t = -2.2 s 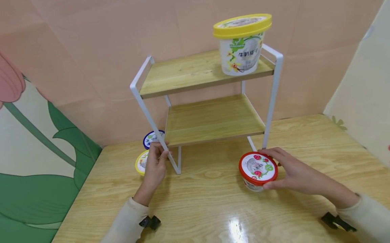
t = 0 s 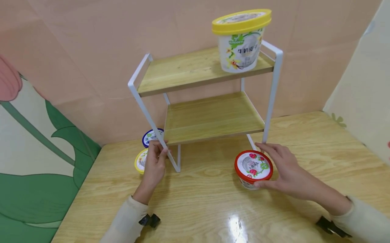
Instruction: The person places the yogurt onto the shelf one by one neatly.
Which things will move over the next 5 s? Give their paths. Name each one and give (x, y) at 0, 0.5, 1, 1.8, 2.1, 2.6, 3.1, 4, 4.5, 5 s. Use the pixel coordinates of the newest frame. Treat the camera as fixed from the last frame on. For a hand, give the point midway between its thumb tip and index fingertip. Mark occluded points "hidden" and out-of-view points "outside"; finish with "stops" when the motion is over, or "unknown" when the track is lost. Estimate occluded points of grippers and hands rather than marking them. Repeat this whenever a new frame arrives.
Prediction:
red-lidded yogurt cup: (254, 169) (253, 169) (252, 169) (252, 170) (252, 170) (252, 170) (251, 171) (252, 162) (248, 149) (246, 122)
right hand: (262, 166) (262, 165) (262, 167) (266, 169) (264, 169) (261, 169) (261, 168) (265, 160) (263, 147) (261, 122)

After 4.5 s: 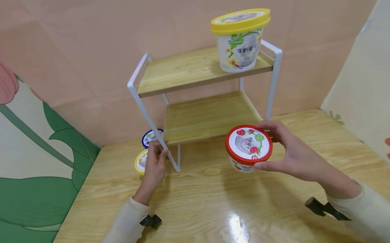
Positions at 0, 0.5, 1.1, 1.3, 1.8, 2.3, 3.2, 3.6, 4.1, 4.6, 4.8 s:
red-lidded yogurt cup: (248, 148) (246, 122) (241, 123) (241, 122) (240, 120) (236, 117) (234, 111) stops
right hand: (263, 146) (261, 121) (255, 120) (256, 116) (257, 111) (251, 107) (248, 101) (249, 102) (254, 112) (271, 111) (283, 117)

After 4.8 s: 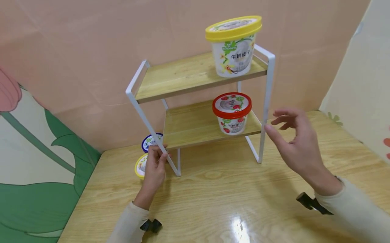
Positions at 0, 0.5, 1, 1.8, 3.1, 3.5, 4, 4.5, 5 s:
yellow-lidded yogurt cup: (142, 169) (142, 169) (142, 169) (142, 169) (151, 169) (152, 169) (155, 178) (160, 184) (162, 186)
left hand: (171, 152) (171, 152) (171, 152) (172, 151) (156, 162) (158, 165) (160, 174) (165, 181) (167, 182)
right hand: (278, 119) (271, 132) stops

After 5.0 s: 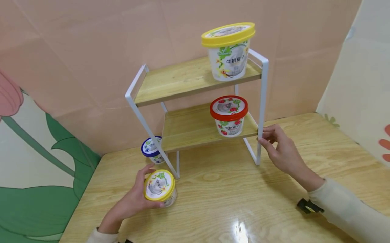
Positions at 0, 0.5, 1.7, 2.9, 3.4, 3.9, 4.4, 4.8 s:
yellow-lidded yogurt cup: (161, 188) (161, 188) (163, 188) (176, 185) (182, 185) (186, 184) (190, 184) (194, 184)
left hand: (166, 184) (163, 185) (167, 186) (179, 184) (184, 184) (189, 183) (193, 183) (196, 183)

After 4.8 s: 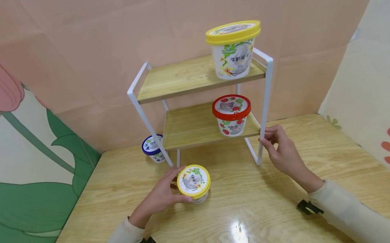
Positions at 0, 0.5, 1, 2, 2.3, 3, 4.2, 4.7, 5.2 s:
yellow-lidded yogurt cup: (194, 184) (195, 184) (195, 183) (195, 183) (195, 184) (192, 180) (190, 169) (186, 163) (182, 155)
left hand: (197, 182) (198, 181) (195, 180) (198, 182) (197, 182) (194, 178) (190, 165) (186, 160) (182, 150)

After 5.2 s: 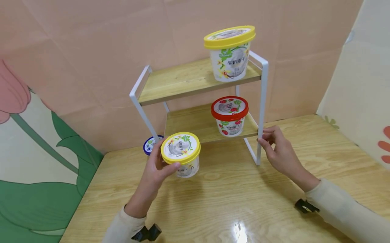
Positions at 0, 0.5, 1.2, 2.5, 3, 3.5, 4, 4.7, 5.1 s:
yellow-lidded yogurt cup: (182, 155) (179, 147) (174, 138) (161, 108) (156, 93) (156, 81) (164, 76) (169, 70) (171, 69)
left hand: (182, 149) (179, 142) (173, 134) (156, 101) (152, 84) (152, 70) (157, 64) (167, 56) (168, 55)

